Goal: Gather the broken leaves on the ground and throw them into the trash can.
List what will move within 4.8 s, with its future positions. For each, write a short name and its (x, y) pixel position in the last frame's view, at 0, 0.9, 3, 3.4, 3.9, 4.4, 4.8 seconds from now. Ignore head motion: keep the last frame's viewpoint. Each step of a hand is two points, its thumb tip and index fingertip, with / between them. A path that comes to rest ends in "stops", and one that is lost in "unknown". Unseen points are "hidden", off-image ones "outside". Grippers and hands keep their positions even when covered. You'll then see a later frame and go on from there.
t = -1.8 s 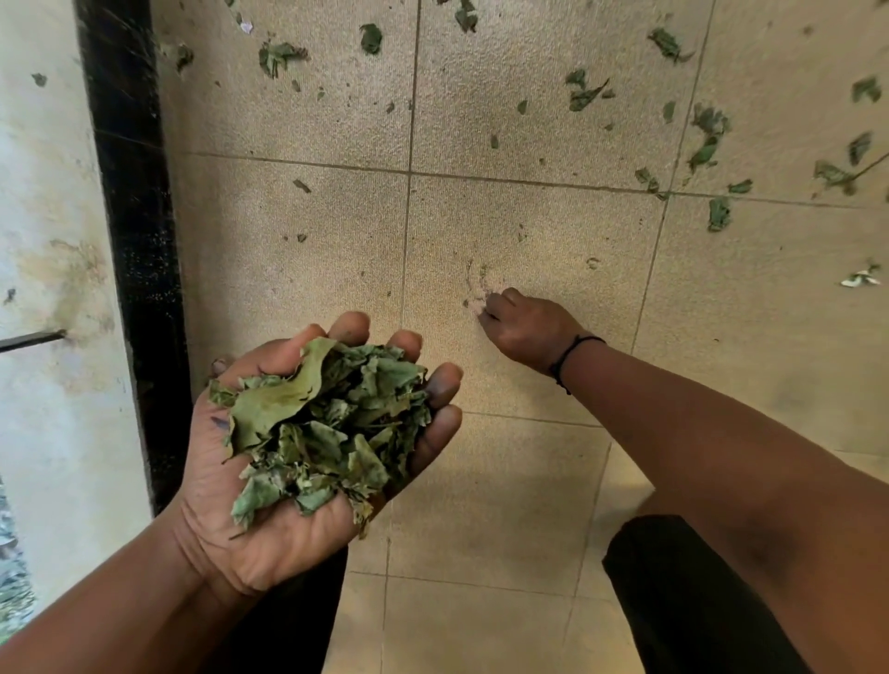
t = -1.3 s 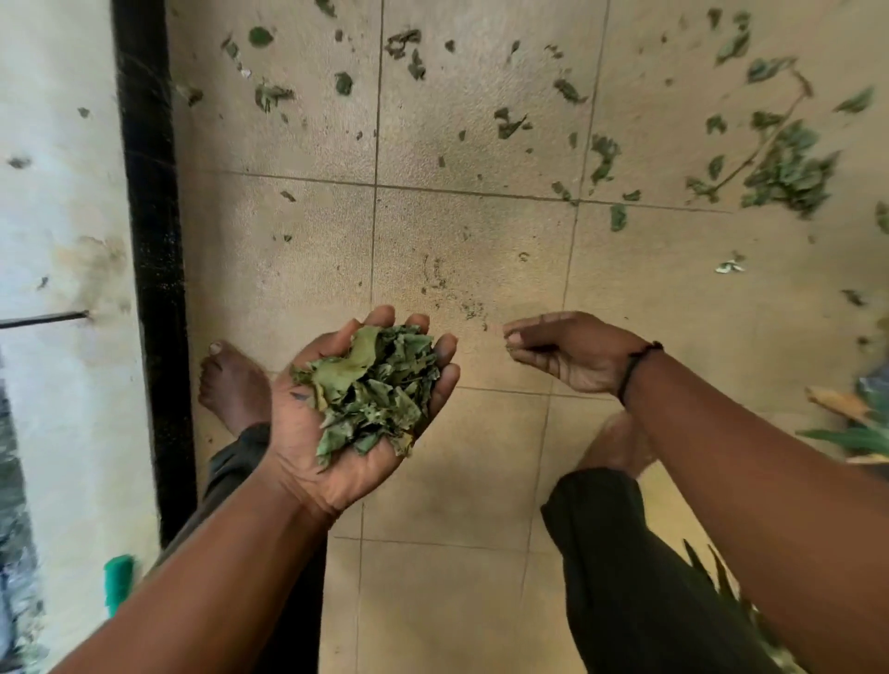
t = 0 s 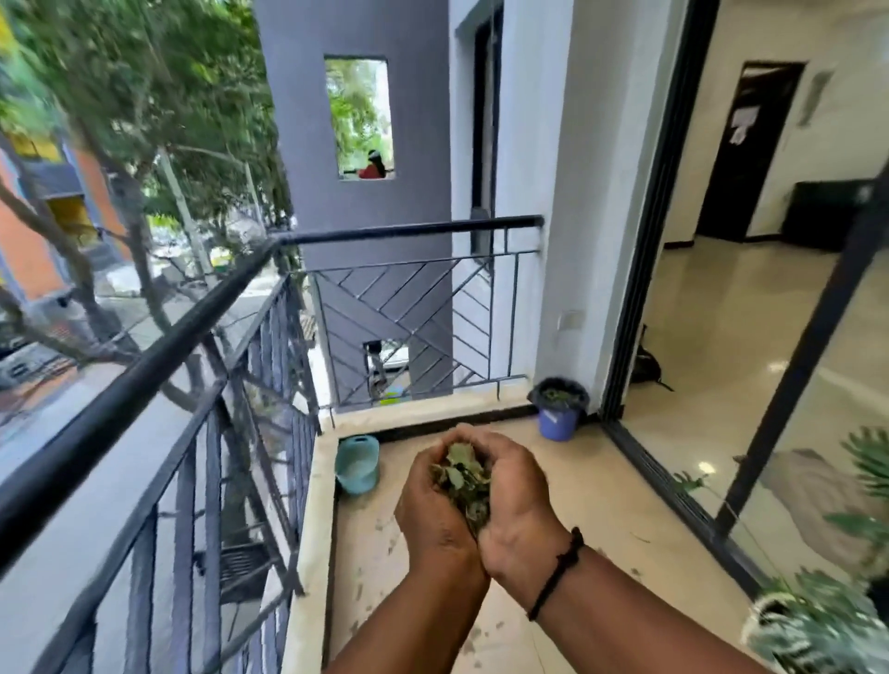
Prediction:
handful of dried green leaves: (465, 482) (570, 351) (578, 343) (571, 381) (561, 393) (561, 393) hidden
left hand: (445, 443)/(454, 435) (546, 306)/(567, 302) (577, 312)/(580, 311) (566, 347)/(575, 354) (562, 360)/(557, 367) (551, 340)/(536, 339) (571, 354)/(545, 350)
right hand: (461, 431)/(448, 431) (584, 306)/(570, 301) (578, 312)/(572, 313) (577, 354)/(569, 362) (580, 364)/(578, 367) (576, 313)/(580, 316) (574, 317)/(562, 321)

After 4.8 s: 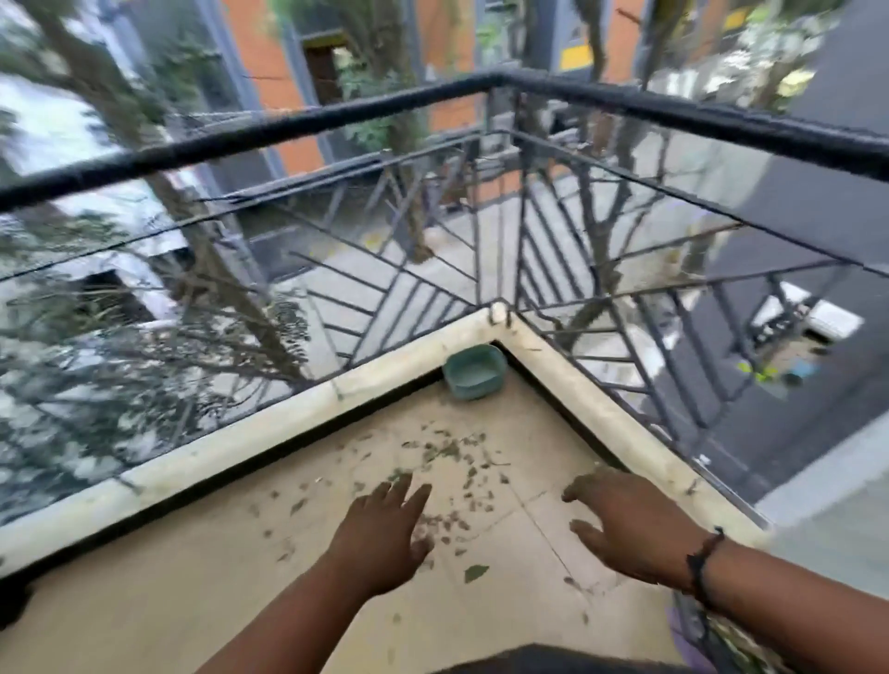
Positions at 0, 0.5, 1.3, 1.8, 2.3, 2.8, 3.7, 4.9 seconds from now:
left hand: (433, 533)/(429, 474) (126, 661)/(97, 598) outside outside outside outside outside outside
right hand: (563, 515)/(555, 489) (265, 593)/(262, 559) (85, 545)/(64, 530) outside outside outside outside outside

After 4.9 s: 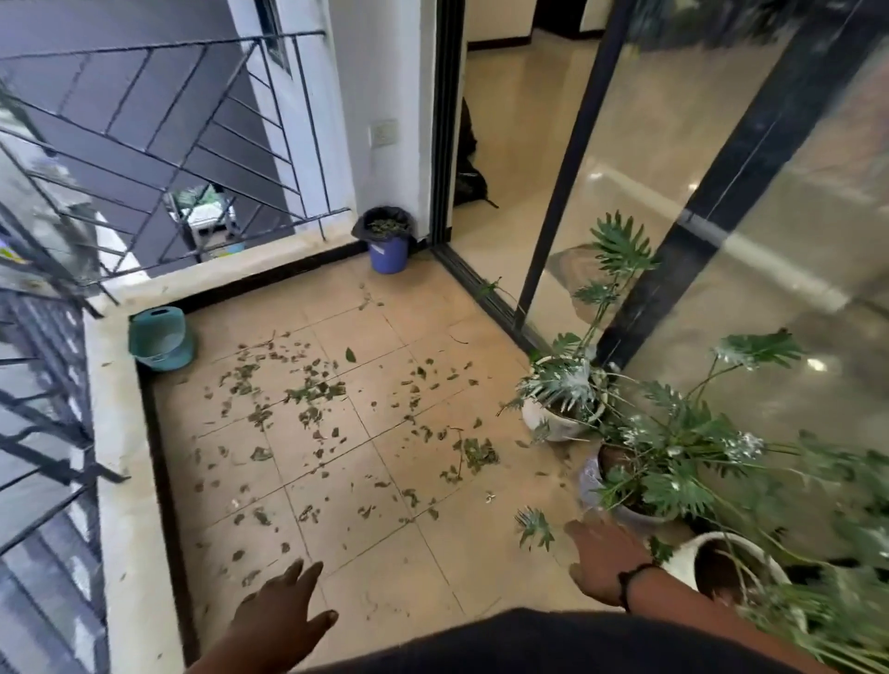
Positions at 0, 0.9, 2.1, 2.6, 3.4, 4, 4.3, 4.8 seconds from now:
left hand: (339, 607)/(320, 549) (500, 609)/(454, 577) unknown
right hand: (574, 563)/(568, 529) (590, 603)/(586, 575) unknown

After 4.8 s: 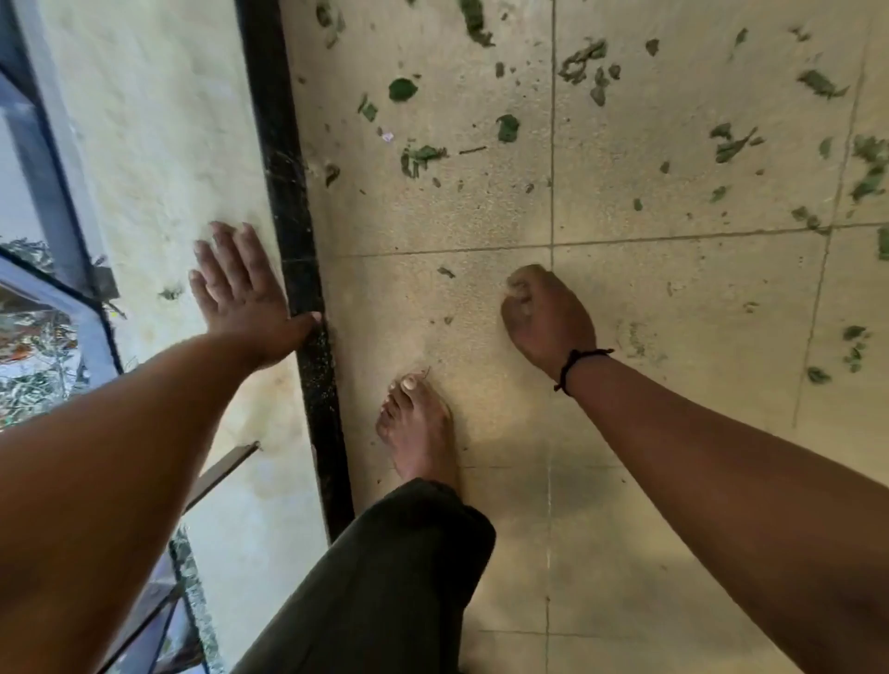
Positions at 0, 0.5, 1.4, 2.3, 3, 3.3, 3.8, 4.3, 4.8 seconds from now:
left hand: (322, 318)/(241, 228) (323, 344)/(226, 226) (322, 337)/(230, 226) (318, 333)/(223, 225) (327, 336)/(223, 216) (380, 301)/(304, 233) (695, 247)/(623, 189) (710, 263)/(646, 204) (788, 361)/(732, 276)
right hand: (506, 297)/(509, 284) (427, 339)/(432, 268) (320, 112)/(367, 34) (449, 216)/(517, 177) (463, 294)/(504, 219) (556, 269)/(608, 183) (626, 483)/(614, 419) (766, 292)/(824, 221) (781, 287)/(871, 262)

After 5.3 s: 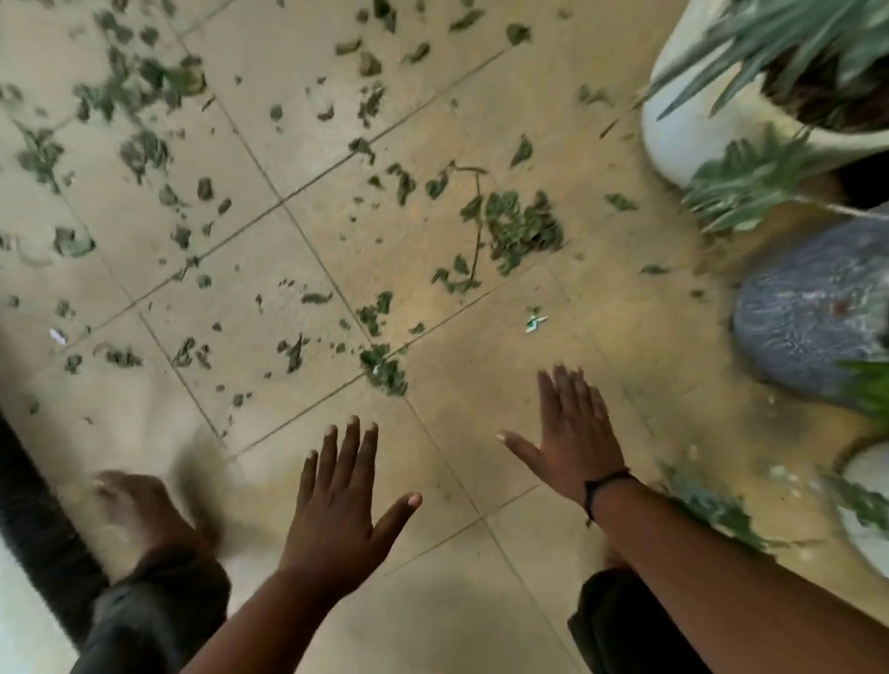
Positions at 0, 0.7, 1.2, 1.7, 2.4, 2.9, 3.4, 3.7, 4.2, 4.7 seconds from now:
large pile of broken leaves with a twig: (517, 229) (496, 218) (384, 287) stops
left hand: (413, 497)/(362, 418) (360, 328)/(333, 282) (354, 332)/(329, 283) (424, 319)/(401, 268) (494, 328)/(471, 272) (408, 351)/(372, 296) (282, 383)/(237, 329) (251, 413)/(214, 364) (144, 386)/(91, 348) (12, 424)/outside
right hand: (503, 427)/(542, 379) (474, 235)/(523, 207) (573, 255)/(629, 249) (533, 282)/(576, 261) (706, 236)/(729, 221) (525, 302)/(582, 275) (367, 361)/(426, 305) (361, 378)/(433, 333) (248, 463)/(228, 404) (155, 378)/(186, 319)

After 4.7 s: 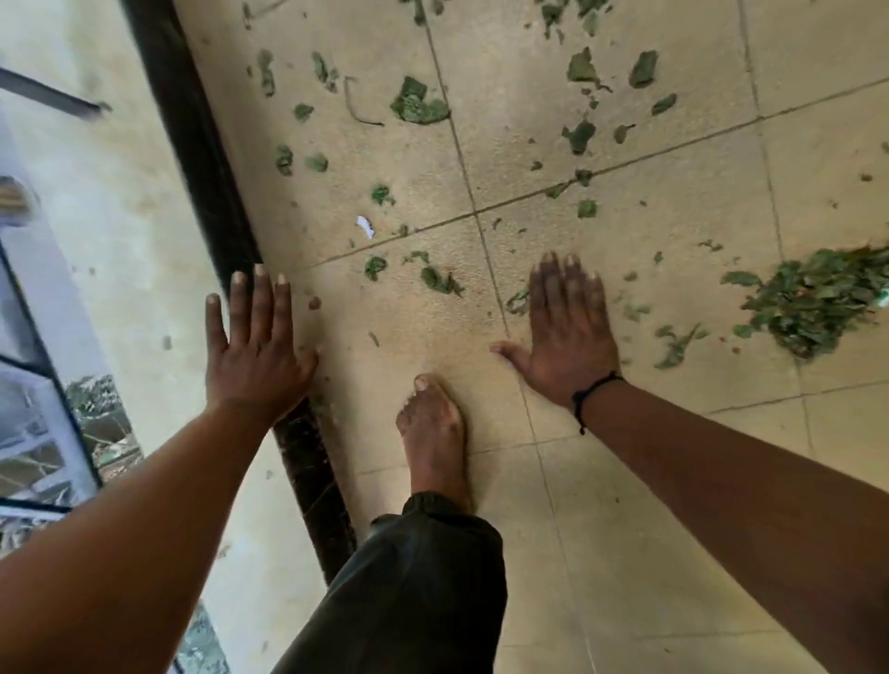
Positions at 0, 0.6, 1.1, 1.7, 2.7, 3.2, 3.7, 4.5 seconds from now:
large pile of broken leaves with a twig: (820, 296) (820, 296) (820, 296) (820, 296) (820, 296) (820, 296) (820, 296) (829, 276)
small pile of broken green leaves: (417, 104) (417, 104) (417, 104) (417, 104) (618, 229) (624, 227) stops
left hand: (311, 340)/(268, 277) (263, 327)/(201, 276) (261, 326)/(198, 275) (267, 328)/(203, 274) (267, 330)/(206, 272) unknown
right hand: (498, 336)/(547, 265) (306, 359)/(285, 298) (443, 250)/(526, 216) (246, 187)/(252, 124) (500, 289)/(551, 229) unknown

